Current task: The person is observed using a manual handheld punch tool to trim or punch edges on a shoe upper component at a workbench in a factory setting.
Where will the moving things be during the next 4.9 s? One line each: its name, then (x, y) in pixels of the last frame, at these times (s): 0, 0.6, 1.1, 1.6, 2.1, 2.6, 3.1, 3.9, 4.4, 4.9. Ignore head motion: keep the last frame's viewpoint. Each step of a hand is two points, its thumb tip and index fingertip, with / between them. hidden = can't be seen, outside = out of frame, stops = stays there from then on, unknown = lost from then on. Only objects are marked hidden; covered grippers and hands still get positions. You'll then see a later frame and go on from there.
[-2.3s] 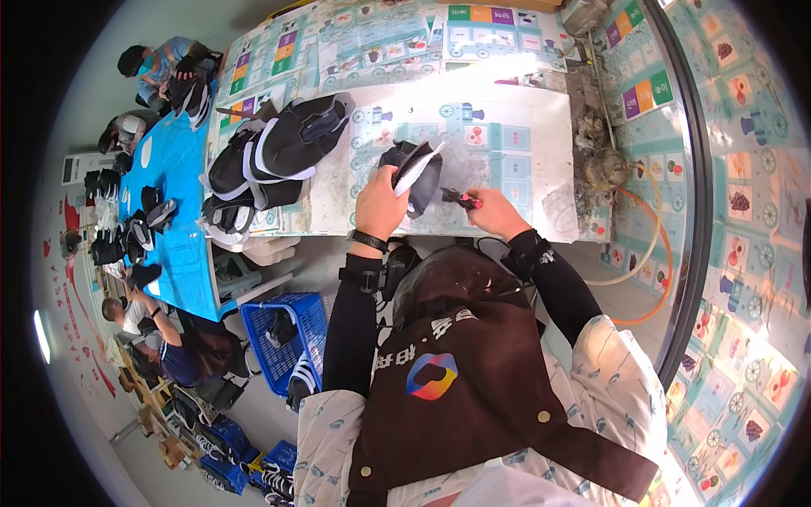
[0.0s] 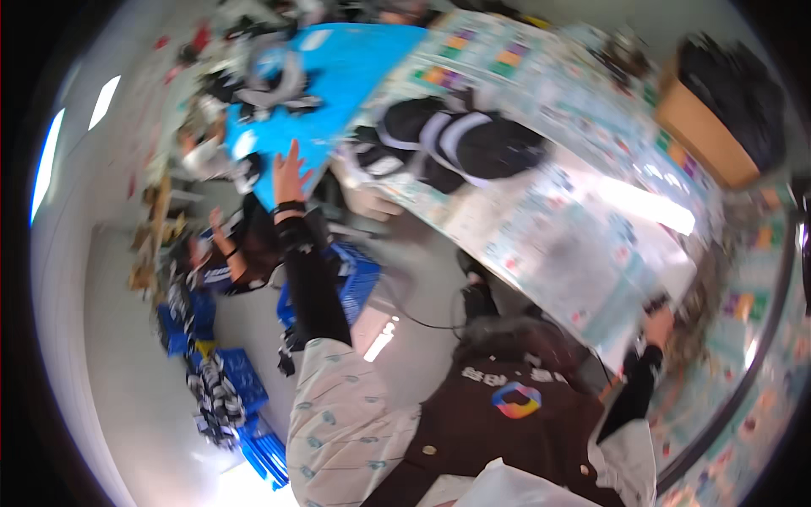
red and black spray gun with hoses: (656, 308) (650, 307) (650, 307) (650, 307) (650, 307) (650, 307) (650, 307) (659, 303) (580, 294) (578, 293)
black shoe upper with white lining: (499, 148) (492, 144) (482, 158) (535, 225) (538, 279) (544, 280) (555, 262) (550, 243) (554, 246) (543, 246)
left hand: (294, 145)/(292, 145) (545, 144)/(543, 143) (529, 163)/(529, 161) (514, 195)/(527, 176) (526, 265)/(531, 250) (542, 238)/(540, 238) (551, 228)/(545, 193) (564, 238)/(566, 219) (568, 250)/(573, 230) (546, 248)/(553, 228)
right hand: (647, 305)/(656, 308) (608, 274)/(609, 263) (601, 272)/(599, 266) (573, 240)/(586, 204) (557, 273)/(562, 268) (572, 255)/(570, 262) (614, 254)/(618, 228) (647, 310)/(661, 308) (573, 301)/(575, 291) (569, 300)/(570, 292)

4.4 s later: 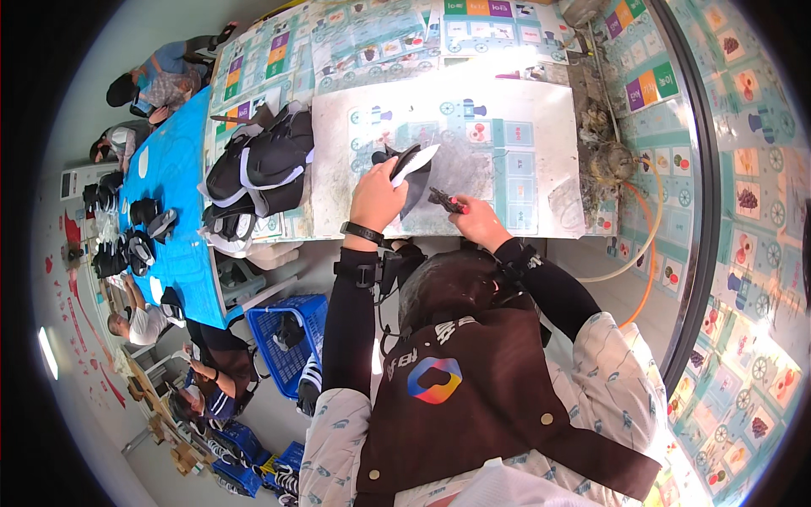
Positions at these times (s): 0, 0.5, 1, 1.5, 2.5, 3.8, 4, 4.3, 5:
red and black spray gun with hoses: (449, 203) (443, 204) (439, 215) (451, 205) (539, 149) (536, 162) stops
black shoe upper with white lining: (408, 177) (397, 187) (399, 189) (410, 179) (109, 251) hidden hidden hidden hidden
black shoe upper with white lining: (278, 152) (278, 152) (278, 152) (278, 152) (278, 152) (336, 159) (392, 218) (419, 239) (416, 237)
left hand: (401, 177)/(395, 156) (380, 193)/(375, 170) (386, 190)/(380, 169) (403, 168)/(397, 154) (137, 287)/(137, 283) (283, 214)/(284, 202) (363, 216)/(348, 193) (396, 224)/(392, 213) (384, 253)/(366, 237)
right hand: (454, 212)/(452, 199) (448, 214)/(448, 205) (448, 220)/(444, 211) (458, 209)/(459, 204) (538, 150)/(544, 132) (342, 137)/(322, 101) (422, 179)/(410, 159) (427, 213)/(423, 199) (432, 191)/(430, 182)

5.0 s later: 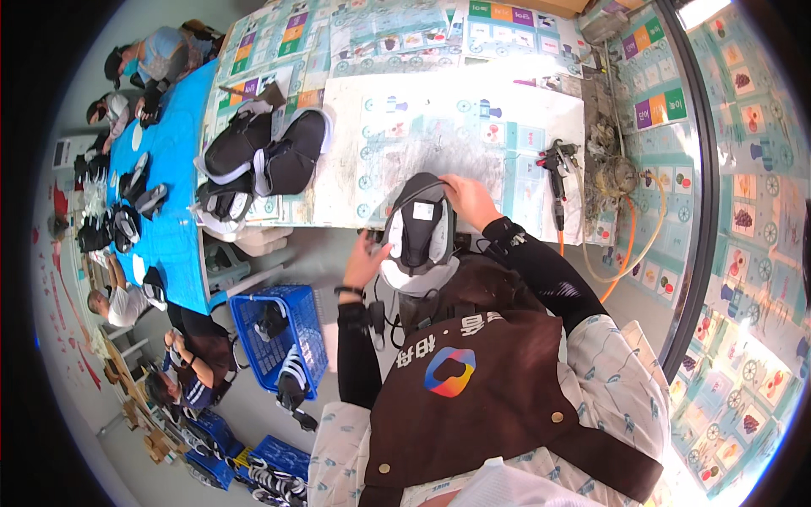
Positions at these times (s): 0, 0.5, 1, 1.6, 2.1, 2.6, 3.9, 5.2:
red and black spray gun with hoses: (554, 166) (557, 162) (557, 158) (464, 178) (458, 175) (469, 171) (565, 162) (565, 164)
black shoe upper with white lining: (419, 231) (410, 147) (422, 154) (418, 156) (417, 158) (418, 154) (129, 177) hidden
black shoe upper with white lining: (295, 153) (295, 153) (295, 153) (295, 153) (295, 153) (295, 153) (295, 153) (420, 200)
left hand: (387, 243)/(369, 226) (409, 147)/(403, 141) (427, 139)/(416, 138) (420, 138)/(411, 136) (418, 140)/(411, 136) (423, 141)/(414, 138) (152, 233)/(157, 225) (394, 206)/(391, 194)
right hand: (445, 185)/(443, 176) (526, 171)/(533, 157) (549, 166)/(552, 164) (462, 185)/(458, 182) (459, 180)/(454, 177) (468, 181)/(465, 177) (557, 160)/(557, 149) (440, 190)/(437, 168)

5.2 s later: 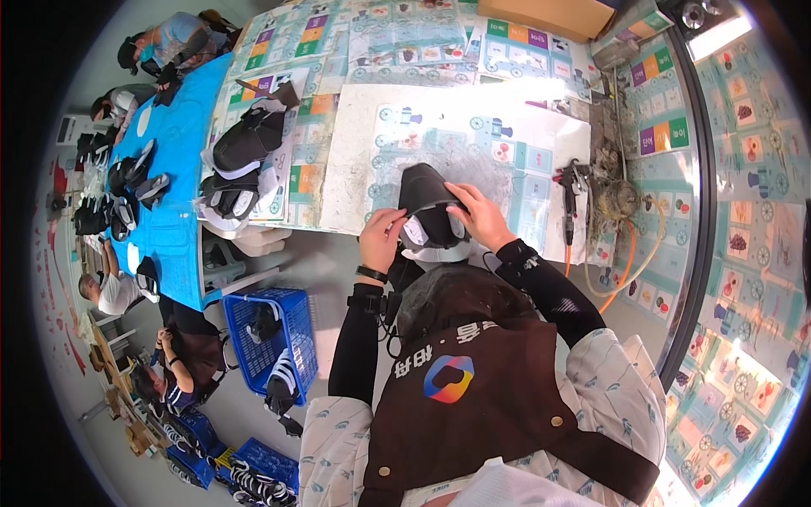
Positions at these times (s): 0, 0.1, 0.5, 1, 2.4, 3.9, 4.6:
red and black spray gun with hoses: (569, 186) (569, 186) (569, 186) (569, 186) (483, 200) (465, 203) (466, 206)
black shoe upper with white lining: (430, 213) (432, 213) (439, 218) (446, 217) (428, 170) (424, 178) (438, 168)
left hand: (405, 217)/(403, 205) (407, 215)/(406, 206) (410, 203)/(409, 200) (412, 195)/(408, 174) (429, 152)/(420, 141) (420, 169)/(409, 151) (438, 158)/(424, 144)
right hand: (452, 204)/(450, 183) (455, 205)/(454, 188) (464, 197)/(465, 195) (475, 199)/(455, 169) (487, 211)/(477, 203) (468, 209)/(465, 209) (470, 213)/(467, 206)

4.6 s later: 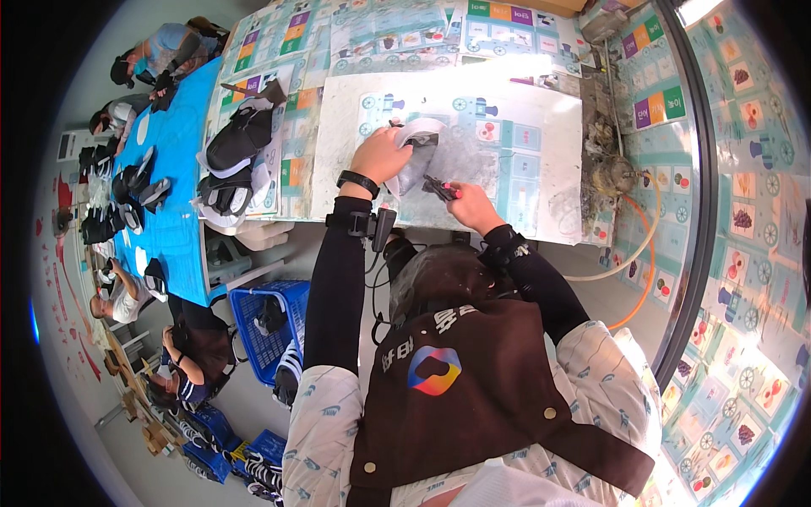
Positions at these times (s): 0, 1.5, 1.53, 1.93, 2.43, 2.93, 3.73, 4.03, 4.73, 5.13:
red and black spray gun with hoses: (442, 190) (539, 170) (539, 170) (539, 170) (539, 170) (539, 170) (539, 170) (539, 170) (537, 162) (525, 176)
black shoe upper with white lining: (239, 138) (237, 133) (236, 130) (347, 162) (405, 229) (410, 223) (407, 223) (393, 185) (426, 157) (442, 164)
left hand: (409, 145)/(397, 132) (209, 158)/(216, 154) (205, 157)/(212, 146) (307, 224)/(317, 214) (388, 218)/(384, 205) (386, 201)/(385, 193) (384, 175)/(389, 170) (343, 193)/(334, 179) (424, 155)/(416, 131) (453, 164)/(437, 131)
right hand: (450, 197)/(447, 191) (451, 172)/(446, 153) (442, 173)/(436, 152) (376, 140)/(373, 98) (414, 206)/(412, 191) (425, 199)/(425, 193) (418, 188)/(399, 168) (442, 158)/(439, 135) (533, 172)/(537, 165) (473, 176)/(477, 168)

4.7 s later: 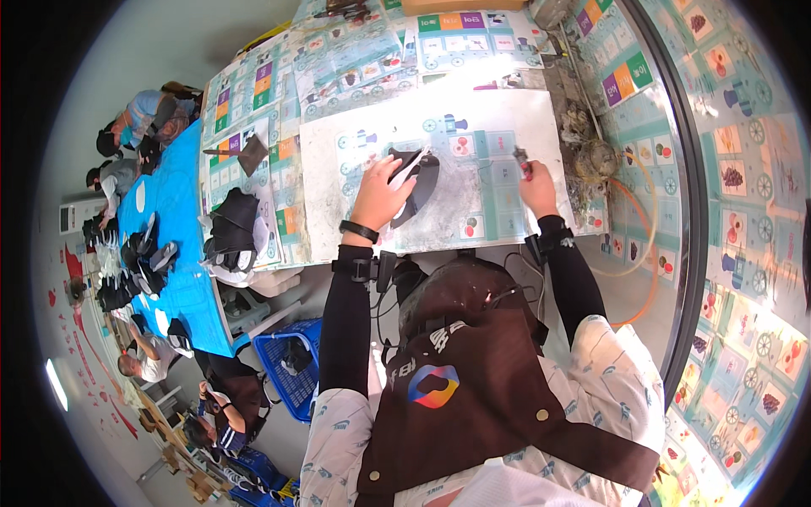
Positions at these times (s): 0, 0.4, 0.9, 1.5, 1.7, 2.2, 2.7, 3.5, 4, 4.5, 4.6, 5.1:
red and black spray gun with hoses: (525, 165) (514, 182) (514, 182) (514, 182) (514, 182) (512, 178) (503, 181) (454, 201) (453, 207) (460, 198) (450, 205) (452, 207)
black shoe upper with white lining: (412, 183) (429, 186) (447, 189) (448, 190) (433, 184) (418, 175) (412, 185) (404, 188) (408, 181) (408, 185) (404, 188) (404, 190)
left hand: (409, 181)/(398, 159) (438, 185)/(419, 155) (419, 178)/(425, 178) (420, 166)/(408, 151) (404, 174)/(378, 152) (404, 164)/(394, 152) (369, 161)/(373, 157) (390, 158)/(398, 162) (386, 148)/(379, 156) (385, 150)/(378, 159) (382, 154)/(374, 162) (380, 155)/(374, 161)
right hand: (523, 175)/(527, 167) (459, 193)/(466, 182) (455, 189)/(457, 182) (476, 188)/(484, 188) (448, 180)/(450, 181) (517, 187)/(523, 175) (502, 192)/(507, 186) (463, 212)/(459, 207) (465, 211)/(463, 207) (468, 204)/(465, 200) (462, 208)/(460, 204) (464, 209)/(460, 204)

